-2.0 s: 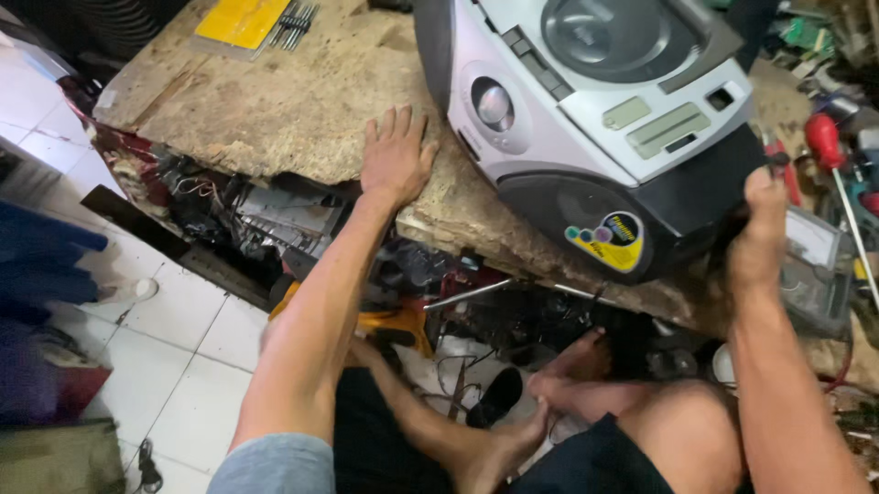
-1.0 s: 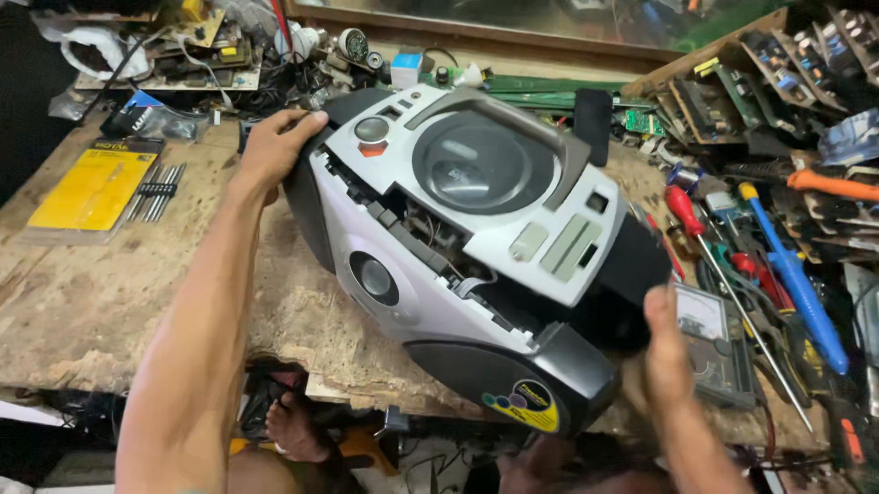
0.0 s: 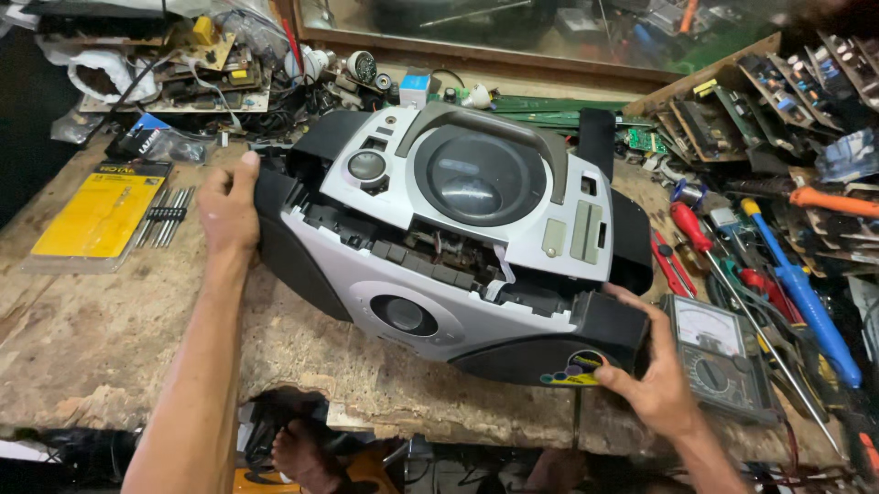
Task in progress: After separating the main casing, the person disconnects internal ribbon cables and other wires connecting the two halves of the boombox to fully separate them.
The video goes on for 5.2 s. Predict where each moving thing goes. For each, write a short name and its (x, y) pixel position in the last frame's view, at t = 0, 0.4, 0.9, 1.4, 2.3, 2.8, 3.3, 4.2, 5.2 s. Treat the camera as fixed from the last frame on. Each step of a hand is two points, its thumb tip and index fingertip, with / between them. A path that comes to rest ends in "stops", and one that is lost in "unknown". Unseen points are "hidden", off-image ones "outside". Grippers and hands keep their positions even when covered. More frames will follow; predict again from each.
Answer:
boombox rear half with silver CD top: (483, 189) (483, 189) (475, 169) (478, 163) (478, 165) stops
white flat ribbon cable: (503, 272) (503, 272) (503, 272) (503, 272) (504, 251) (503, 253) (499, 256) (493, 259) (488, 264)
left hand: (249, 156)/(252, 186) (237, 164)/(242, 187) (243, 162)/(254, 175) (300, 153)/(309, 155) (511, 242)/(500, 252) (508, 246)/(498, 245) (496, 258)/(497, 252) (492, 264)/(491, 261) (499, 246)/(492, 255)
right hand: (598, 368)/(621, 297) (578, 280)/(588, 233) (569, 213)/(550, 185) (552, 213)/(551, 193) (565, 216)/(562, 191) (566, 218)/(565, 194) (557, 223)/(558, 200) stops

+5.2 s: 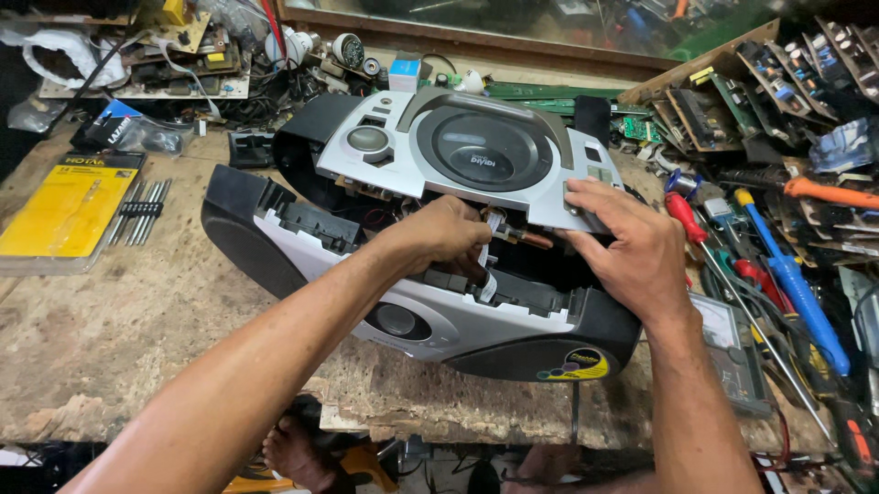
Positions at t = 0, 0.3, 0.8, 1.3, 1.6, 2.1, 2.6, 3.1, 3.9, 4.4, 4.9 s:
boombox rear half with silver CD top: (478, 162) (479, 161) (477, 162) (475, 166) (477, 170) (467, 171) (468, 173) (468, 171) (464, 175) (474, 171) (466, 173)
left hand: (498, 242)/(490, 251) (491, 253)/(487, 249) (486, 257)/(486, 246) (485, 246)/(481, 253) (359, 155)/(348, 155) (269, 197)/(257, 175) (261, 210)/(241, 191) (245, 231)/(219, 206) (242, 221)/(215, 214) (238, 224)/(212, 217) (238, 223)/(216, 222)
right hand: (562, 223)/(566, 199) (561, 226)/(567, 201) (562, 225)/(567, 200) (561, 230)/(566, 204) (562, 234)/(566, 206) (551, 253)/(560, 210) (560, 251)/(582, 195) (571, 240)/(592, 188) (569, 239)/(597, 184) (577, 231)/(605, 170) (573, 231)/(608, 169)

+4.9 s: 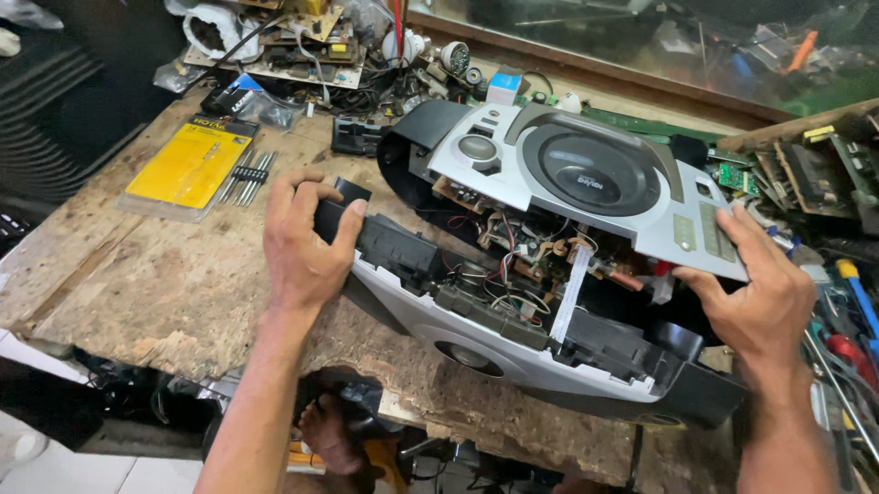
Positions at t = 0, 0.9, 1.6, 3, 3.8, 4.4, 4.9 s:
boombox rear half with silver CD top: (567, 192) (582, 193) (580, 190) (618, 178) (606, 178) (610, 176) (622, 179)
boombox front half with speakers: (494, 332) (493, 336) (503, 317) (513, 308) stops
white flat ribbon cable: (571, 292) (571, 292) (571, 292) (588, 272) (583, 270) (600, 275) (592, 270)
left hand: (356, 203)/(336, 199) (462, 305)/(412, 288) (514, 347)/(460, 283) (568, 277)/(591, 240) (576, 241)/(582, 229) (592, 242)/(601, 229) (591, 239)/(579, 237)
right hand: (675, 269)/(723, 211) (671, 277)/(723, 221) (675, 268)/(724, 213) (679, 258)/(729, 205) (676, 260)/(728, 209) (684, 248)/(735, 204) (689, 248)/(746, 202)

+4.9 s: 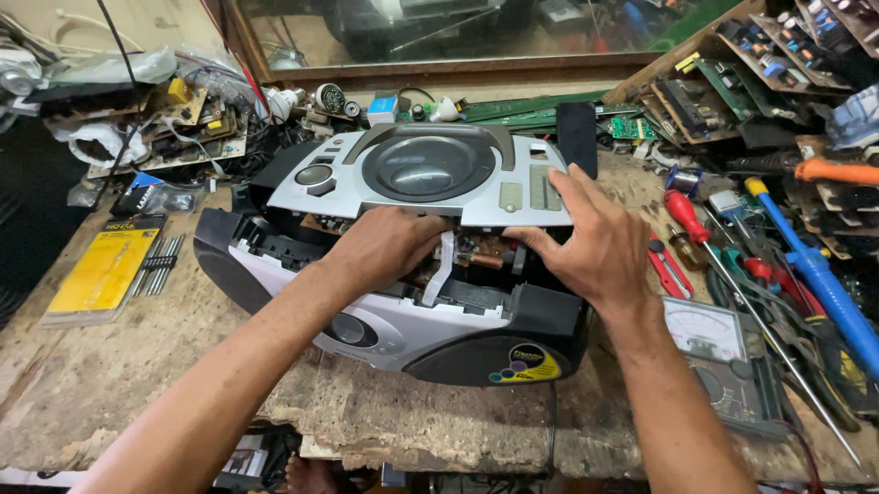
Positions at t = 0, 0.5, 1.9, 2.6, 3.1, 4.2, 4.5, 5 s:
boombox rear half with silver CD top: (429, 178) (431, 179) (432, 181) (424, 179) (414, 184) (418, 197) (419, 201) (422, 203)
boombox front half with speakers: (382, 322) (382, 322) (382, 322) (382, 322) (382, 322) (370, 357) (358, 361) (343, 363)
white flat ribbon cable: (444, 268) (446, 269) (449, 269) (420, 272) (387, 278) (363, 376) stops
left hand: (440, 238)/(433, 238) (432, 239)/(435, 231) (437, 240)/(432, 244) (397, 245)/(403, 235) (384, 255)/(391, 246) (404, 449)/(376, 360) (384, 448)/(367, 388) (369, 446)/(371, 398)
right hand: (510, 225)/(551, 166) (507, 231)/(552, 169) (514, 225)/(558, 173) (513, 225)/(555, 173) (512, 225)/(552, 174) (513, 227)/(555, 176) (520, 226)/(557, 176) (526, 214)/(560, 169)

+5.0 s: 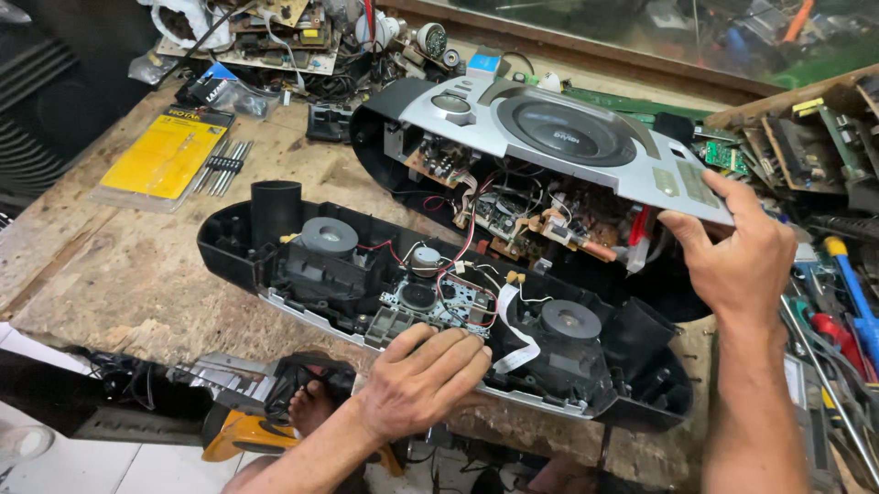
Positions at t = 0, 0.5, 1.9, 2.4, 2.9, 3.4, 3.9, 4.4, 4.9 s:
boombox rear half with silver CD top: (543, 172) (544, 167) (547, 165) (547, 173) (562, 174) (561, 169) (558, 178) stops
boombox front half with speakers: (439, 313) (457, 321) stops
left hand: (492, 401)/(487, 354) (482, 404)/(493, 384) (395, 118)/(373, 104) (387, 143)/(347, 140) (453, 155)/(462, 110) (447, 136)/(457, 100) (419, 161)/(401, 120) (420, 162)/(412, 142) (423, 169)/(421, 154)
right hand: (663, 210)/(707, 175) (671, 202)/(710, 173) (663, 224)/(707, 178) (693, 189)/(705, 158) (698, 194)/(707, 162) (721, 182)/(696, 140) (722, 177)/(703, 145) (717, 185)/(705, 147) (705, 185)/(701, 146)

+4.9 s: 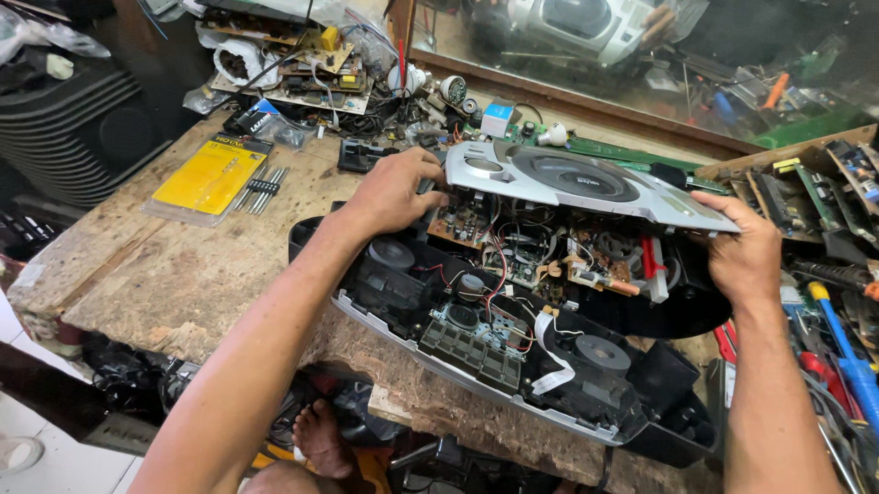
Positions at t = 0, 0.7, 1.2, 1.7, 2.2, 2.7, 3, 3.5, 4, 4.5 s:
left hand: (448, 202)/(446, 189) (447, 185)/(450, 179) (439, 179)/(438, 177) (437, 194)/(437, 178) (450, 185)/(447, 169) (451, 203)/(442, 191) (464, 219)/(468, 214) (465, 220)/(468, 216) (458, 232)/(475, 194) (459, 233)/(471, 209)
right hand: (698, 228)/(693, 194) (704, 232)/(694, 194) (724, 247)/(694, 201) (725, 244)/(706, 216) (733, 238)/(716, 196) (700, 228)/(710, 200) stops

